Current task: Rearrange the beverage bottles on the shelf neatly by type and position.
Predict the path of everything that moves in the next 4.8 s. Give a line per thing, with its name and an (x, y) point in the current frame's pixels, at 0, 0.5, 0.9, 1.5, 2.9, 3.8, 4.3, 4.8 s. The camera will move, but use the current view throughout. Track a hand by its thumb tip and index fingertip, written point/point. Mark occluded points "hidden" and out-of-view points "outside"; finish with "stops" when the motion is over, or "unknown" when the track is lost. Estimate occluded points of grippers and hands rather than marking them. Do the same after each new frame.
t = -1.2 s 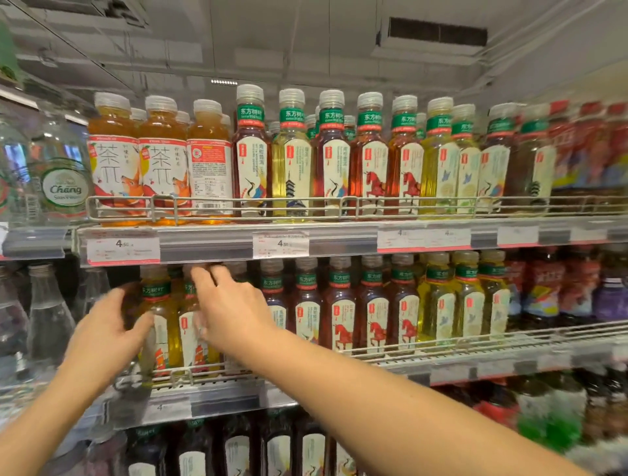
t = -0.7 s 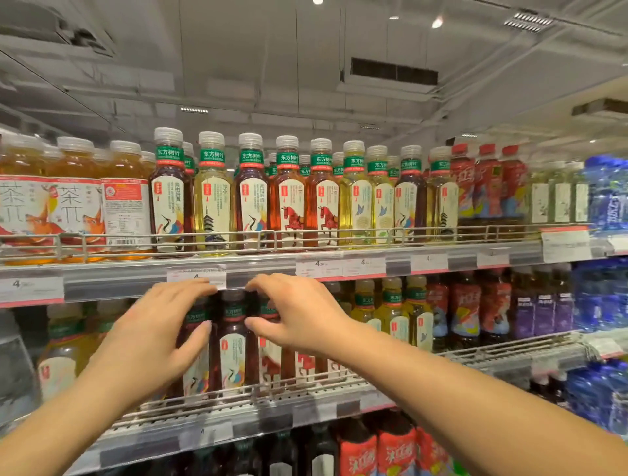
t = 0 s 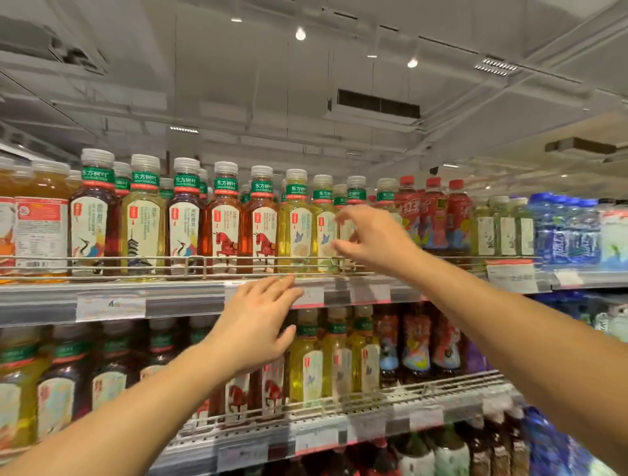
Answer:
dark oolong tea bottle with crane label: (355, 226) (354, 228) (360, 225) (360, 230) (200, 223) (133, 179) (139, 212) (138, 221)
yellow-green tea bottle with pagoda label: (143, 221) (143, 221) (143, 221) (143, 221) (143, 221) outside outside outside
left hand: (297, 325)/(301, 286) (299, 332)/(297, 305) (306, 320)/(299, 307) (305, 320)/(297, 315) (162, 163)/(135, 155) (27, 137)/(9, 129) outside (29, 153)/(15, 149)
right hand: (331, 240)/(336, 217) (346, 194)/(358, 176) (347, 194)/(369, 176) (353, 214)/(363, 192) (182, 160)/(199, 162) (120, 117)/(141, 121) (119, 157)/(141, 149) (120, 164)/(124, 138)

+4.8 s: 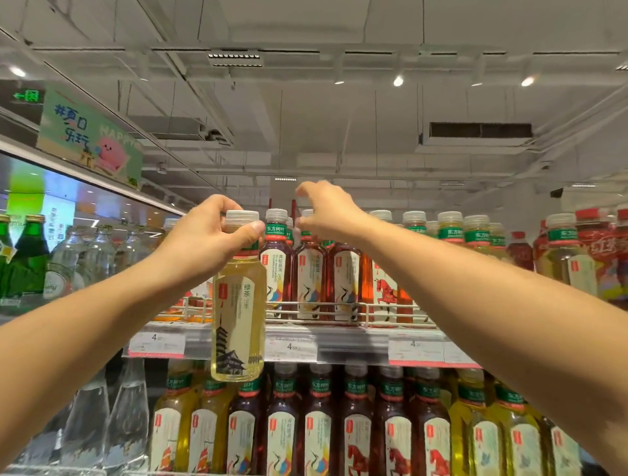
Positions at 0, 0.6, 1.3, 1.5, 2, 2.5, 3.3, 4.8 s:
yellow-green tea bottle with pagoda label: (238, 298) (377, 293) (568, 247) (555, 241) (527, 274) (531, 275) (532, 275) (525, 277)
left hand: (271, 221)/(252, 218) (400, 208)/(375, 204) (506, 342)/(489, 314) (487, 372)/(474, 334) (482, 384)/(468, 346) (516, 276)/(501, 275) (496, 224)/(471, 209) (471, 216)/(448, 213)
right hand: (301, 221)/(301, 198) (373, 293)/(383, 259) (549, 246)/(554, 213) (537, 241)/(544, 208) (512, 278)/(529, 248) (518, 275)/(533, 224) (574, 256)/(602, 257) (517, 224)/(514, 217)

